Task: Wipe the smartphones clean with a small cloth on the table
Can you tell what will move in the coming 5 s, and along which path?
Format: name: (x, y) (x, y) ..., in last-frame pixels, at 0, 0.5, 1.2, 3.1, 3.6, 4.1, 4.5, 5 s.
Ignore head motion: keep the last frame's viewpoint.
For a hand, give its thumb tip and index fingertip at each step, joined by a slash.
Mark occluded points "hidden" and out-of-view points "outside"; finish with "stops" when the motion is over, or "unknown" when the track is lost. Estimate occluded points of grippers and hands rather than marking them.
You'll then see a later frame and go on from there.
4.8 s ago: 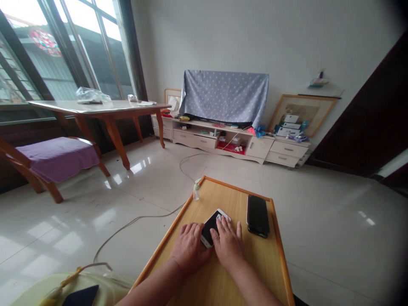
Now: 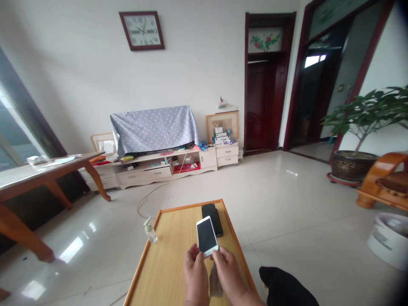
white smartphone: (206, 236) (212, 220) (211, 217) (213, 215) stops
small white cloth: (215, 281) (218, 252) (223, 238) (228, 237) (235, 226) (234, 216) (235, 209) hidden
stack of smartphones: (214, 218) (214, 218) (214, 218) (214, 218) (214, 218) (214, 218) (214, 218) (218, 227)
left hand: (201, 253)/(196, 246) (208, 229)/(206, 225) (205, 214)/(204, 211) unknown
right hand: (214, 251)/(213, 260) (218, 229)/(214, 235) (217, 223)/(220, 214) (222, 212)/(218, 219) (237, 206)/(235, 211) (235, 218)/(233, 215) (237, 213)/(232, 212) (225, 210)/(225, 222)

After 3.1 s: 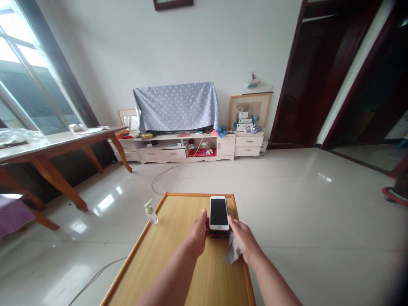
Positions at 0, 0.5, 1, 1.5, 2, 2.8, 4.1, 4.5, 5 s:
white smartphone: (219, 212) (219, 211) (219, 211) (219, 211) (220, 210) (191, 238) (151, 242) (151, 238) (153, 233)
small white cloth: (232, 250) (244, 235) (245, 221) (248, 213) hidden hidden hidden hidden hidden
stack of smartphones: (219, 233) (219, 233) (219, 233) (219, 233) (217, 230) (193, 265) (153, 263) (156, 252) (165, 236)
right hand: (230, 216)/(224, 221) (252, 212)/(247, 215) (246, 224)/(244, 220) (250, 219)/(244, 215) (235, 214)/(232, 226) (198, 249)/(197, 264) (146, 254)/(161, 233) (148, 250)/(160, 234) (151, 243)/(161, 231)

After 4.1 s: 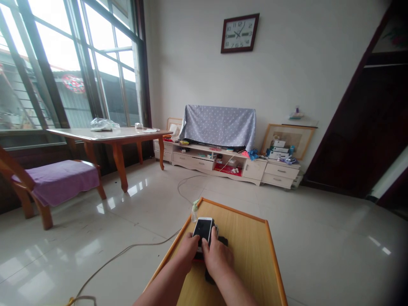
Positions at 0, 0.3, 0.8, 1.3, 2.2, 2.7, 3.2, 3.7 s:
white smartphone: (203, 232) (203, 229) (203, 226) (202, 225) (202, 221) stops
small white cloth: hidden hidden hidden hidden (231, 281) (233, 288) outside outside
stack of smartphones: (201, 251) (204, 243) (211, 233) (210, 233) (208, 240) stops
black smartphone: (215, 262) (215, 262) (215, 262) (215, 262) (219, 261) (218, 269) (209, 295) (200, 305)
right hand: (206, 239)/(214, 228) (206, 237)/(212, 228) (206, 233)/(211, 227) (209, 237)/(213, 228) (233, 249)/(239, 241) (230, 257)/(233, 250) (222, 281)/(226, 272) (219, 293)/(220, 277)

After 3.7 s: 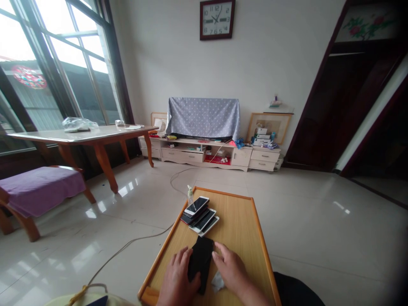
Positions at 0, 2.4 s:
black smartphone: (200, 262) (175, 262)
left hand: (192, 273)/(192, 251) (187, 265)/(188, 261)
right hand: (215, 253)/(215, 243) (228, 280)/(222, 269)

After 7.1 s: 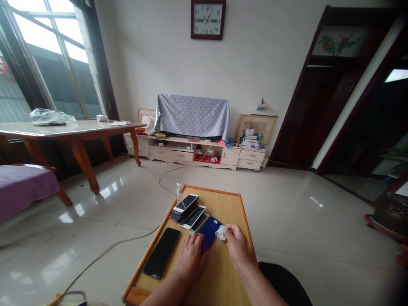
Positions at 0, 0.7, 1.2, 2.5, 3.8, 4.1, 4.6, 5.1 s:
small white cloth: (221, 232) (225, 229) (226, 218) (227, 214) (224, 216) (227, 212) (226, 213) (222, 215)
blue smartphone: (208, 232) (218, 231) hidden (227, 214) stops
left hand: (205, 254)/(204, 237) (213, 248)/(212, 232) unknown
right hand: (226, 228)/(227, 227) (227, 223)/(227, 226) (229, 222)/(224, 220) (229, 223)/(226, 212) (227, 226)/(222, 218) (226, 222)/(223, 215) (226, 222)/(223, 215) (224, 223)/(219, 217)

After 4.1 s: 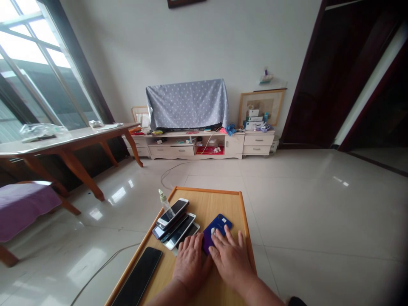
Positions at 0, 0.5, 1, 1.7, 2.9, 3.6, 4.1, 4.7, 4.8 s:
small white cloth: (213, 231) (211, 233) (206, 236) (209, 227) (208, 225) (218, 222) (223, 223) (219, 232) (211, 240)
right hand: (210, 249)/(209, 234) (209, 249)/(208, 235) (207, 250)/(203, 237) (210, 241)/(207, 231) (209, 235)/(207, 225) (214, 237)/(214, 225) (218, 239)/(218, 227) (216, 247)/(215, 234) (212, 255)/(209, 240)

